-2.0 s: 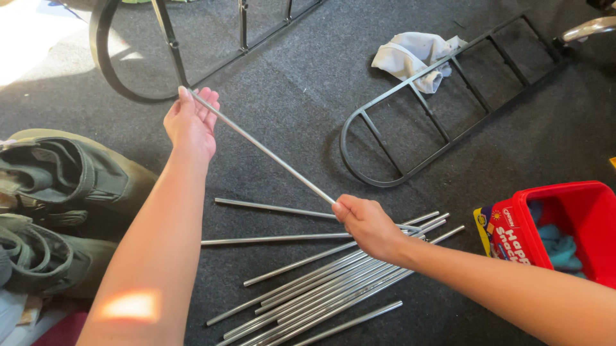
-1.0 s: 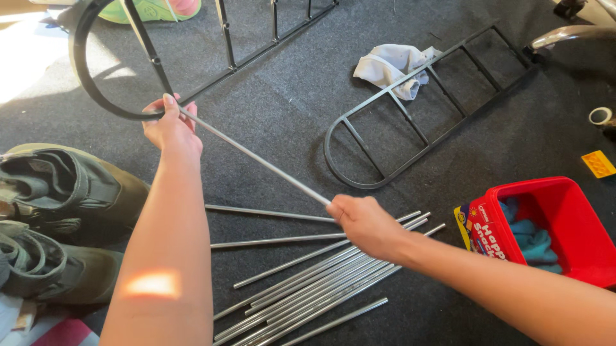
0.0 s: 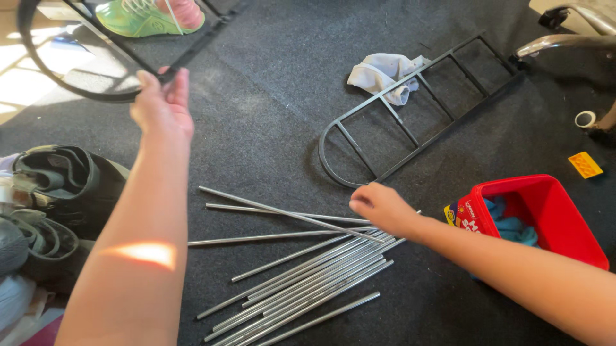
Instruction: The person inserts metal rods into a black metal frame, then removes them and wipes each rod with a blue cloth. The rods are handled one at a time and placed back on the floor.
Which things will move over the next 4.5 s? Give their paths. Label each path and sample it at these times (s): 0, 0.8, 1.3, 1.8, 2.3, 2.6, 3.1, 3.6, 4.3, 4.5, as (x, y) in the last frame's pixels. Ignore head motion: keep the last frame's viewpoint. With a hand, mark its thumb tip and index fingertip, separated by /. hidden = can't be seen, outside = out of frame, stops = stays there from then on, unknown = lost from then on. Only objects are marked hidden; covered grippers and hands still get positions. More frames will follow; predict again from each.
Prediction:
black arched rack frame: (135, 29) (399, 61) (419, 96) (420, 96) (337, 61) (292, 68) (285, 72) (307, 71) stops
black arched rack frame: (421, 111) (421, 111) (421, 111) (419, 104) (336, 67) (292, 73) (285, 78) (307, 75) stops
silver metal rod: (291, 214) (291, 214) (291, 214) (291, 214) (291, 214) (291, 214) (291, 214) (291, 214) (301, 259) hidden
bunch of silver metal rods: (308, 279) (308, 279) (308, 279) (308, 279) (308, 279) (308, 279) (308, 279) (308, 279) (298, 270) (281, 267)
pale grey cloth: (385, 77) (385, 77) (385, 77) (385, 77) (385, 77) (385, 77) (384, 72) (392, 109) stops
left hand: (140, 71)/(154, 73) (336, 118)/(338, 120) (329, 170)/(314, 172) (347, 172)/(335, 156) (279, 154)/(263, 140) (235, 154)/(224, 145) (233, 146)/(224, 143) (319, 193)/(311, 172) (332, 288)/(327, 235) (328, 282)/(316, 228)
right hand: (352, 205)/(352, 199) (422, 133)/(421, 128) (409, 151)/(410, 158) (406, 145)/(411, 152) (362, 112)/(365, 96) (368, 111)/(366, 96) (374, 124)/(381, 112) (375, 193)/(368, 178) (472, 234)/(485, 216) (474, 233)/(476, 219)

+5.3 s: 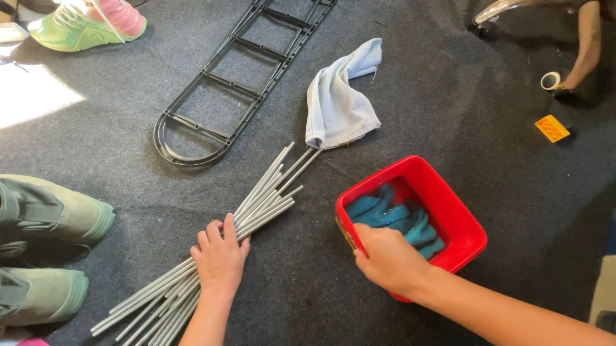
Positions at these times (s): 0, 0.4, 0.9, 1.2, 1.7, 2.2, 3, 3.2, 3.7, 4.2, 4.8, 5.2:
bunch of silver metal rods: (212, 255) (182, 249) (163, 255) (166, 253) (173, 236) stops
red plastic snack tub: (411, 228) (392, 238) (390, 238) (390, 240) (390, 240) (389, 244) (397, 257) (392, 254) (384, 249) (382, 246) (398, 230) (392, 221)
left hand: (247, 240)/(228, 216) (210, 235)/(184, 216) (232, 246)/(217, 222) (220, 231)/(213, 223) (168, 200)/(167, 201) (178, 171)/(167, 177) (353, 205)/(353, 175) (323, 213)/(310, 168) (334, 223)/(318, 186) (322, 220)/(330, 190) (343, 187)/(354, 165) (341, 188)/(341, 168)
right hand: (354, 251)/(358, 239) (333, 266)/(337, 251) (342, 260)/(341, 238) (355, 253)/(351, 241) (375, 242)/(374, 230) (418, 206)/(418, 179) (386, 214)/(363, 176) (371, 215)/(337, 186) (369, 193)/(352, 174) (375, 188)/(359, 180) (400, 176)/(389, 167) (383, 221)/(381, 198)

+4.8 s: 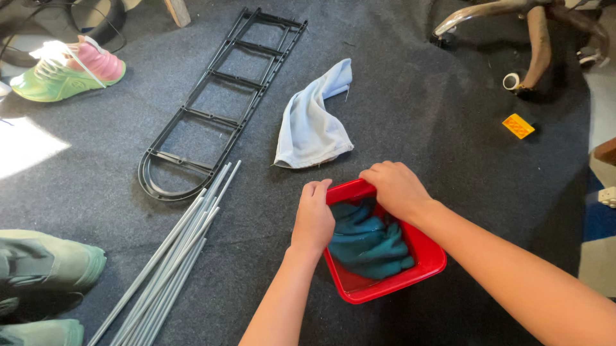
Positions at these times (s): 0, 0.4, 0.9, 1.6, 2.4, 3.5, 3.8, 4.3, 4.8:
red plastic snack tub: (379, 238) (369, 230) (373, 234) stops
blue cloth: (369, 240) (360, 235) (382, 201) (391, 220) (377, 223) (381, 221) (385, 217) (392, 211) (384, 211)
left hand: (322, 203)/(330, 181) (317, 205)/(316, 186) (403, 230)/(377, 182) (392, 230)/(386, 203) (365, 212)/(356, 217) (410, 245)/(407, 239) (407, 218)/(406, 214) (423, 251)/(436, 242) (412, 212)/(395, 205)
right hand: (375, 187)/(363, 179) (365, 231)/(361, 209) (399, 182)/(386, 189) (399, 191)/(369, 206) (385, 199)/(376, 206) (361, 229)/(361, 222) (357, 215)/(345, 213) (356, 207)/(373, 196) (364, 166)/(383, 178)

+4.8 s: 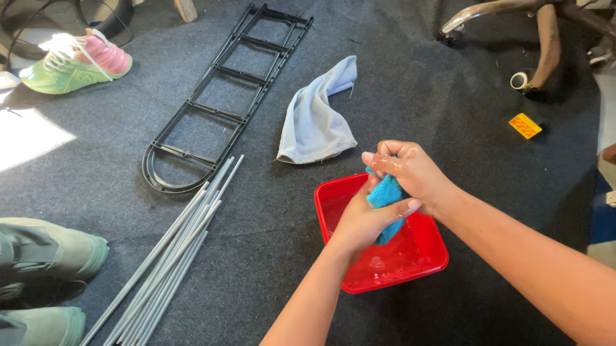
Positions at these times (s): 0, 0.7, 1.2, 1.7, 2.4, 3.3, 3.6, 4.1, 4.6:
blue cloth: (387, 202) (366, 236) (380, 201) (396, 239) (356, 193) (365, 226) (373, 188) (373, 202) (395, 207)
left hand: (415, 204)/(398, 198) (375, 208)/(388, 230) (372, 205)/(368, 192) (382, 212)/(387, 201) (376, 203)/(365, 214) (388, 234)/(389, 225) (378, 201)/(363, 169) (371, 202)/(384, 174) (390, 196)/(404, 179)
right hand: (367, 159)/(386, 170) (382, 210)/(359, 196) (388, 210)/(385, 202) (374, 234)/(388, 232) (399, 213)/(381, 175) (378, 195)/(363, 187) (372, 185)/(378, 174) (374, 219)/(371, 212) (383, 216)/(393, 208)

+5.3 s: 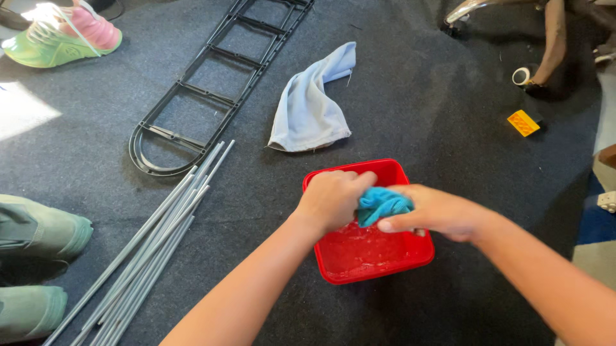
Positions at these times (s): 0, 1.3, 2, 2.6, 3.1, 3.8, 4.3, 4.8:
blue cloth: (382, 205) (319, 156) (124, 259) (188, 262) (245, 248) (181, 256) (150, 301) (232, 303)
left hand: (357, 200)/(365, 185) (310, 158)/(318, 154) (112, 188)/(114, 190) (162, 195)/(169, 185) (177, 249)/(190, 238) (69, 246)/(60, 237) (140, 250)/(130, 222) (144, 290)/(136, 279)
right hand: (382, 224)/(376, 209) (367, 164)/(355, 141) (183, 269)/(178, 247) (206, 221)/(183, 230) (257, 198)/(226, 206) (275, 251)/(279, 230) (201, 298)/(187, 291) (256, 285)/(243, 260)

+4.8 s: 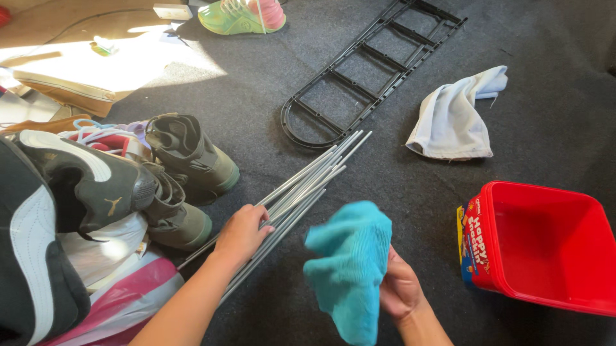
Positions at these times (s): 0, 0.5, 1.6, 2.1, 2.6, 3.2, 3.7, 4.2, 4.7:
silver metal rod: (274, 217) (295, 209) (313, 244) (312, 251) (323, 242) (332, 243) (336, 240) (338, 124) (369, 156)
blue cloth: (350, 264) (392, 216) (401, 202) (390, 204) (384, 204) (380, 207) (381, 207) (370, 220) (360, 248)
left hand: (270, 230)/(265, 219) (284, 216)/(285, 211) (310, 254)/(306, 244) (311, 265)/(306, 255) (317, 262)/(311, 250) (326, 261)/(321, 253) (330, 254)/(326, 248) (321, 209)/(312, 192) (351, 231)/(346, 213)
right hand: (379, 255)/(364, 230) (420, 204)/(398, 196) (422, 181)/(416, 174) (413, 183)/(407, 178) (409, 185)/(402, 179) (404, 187)/(397, 182) (408, 186)/(400, 180) (409, 190)/(369, 190) (361, 232)/(349, 223)

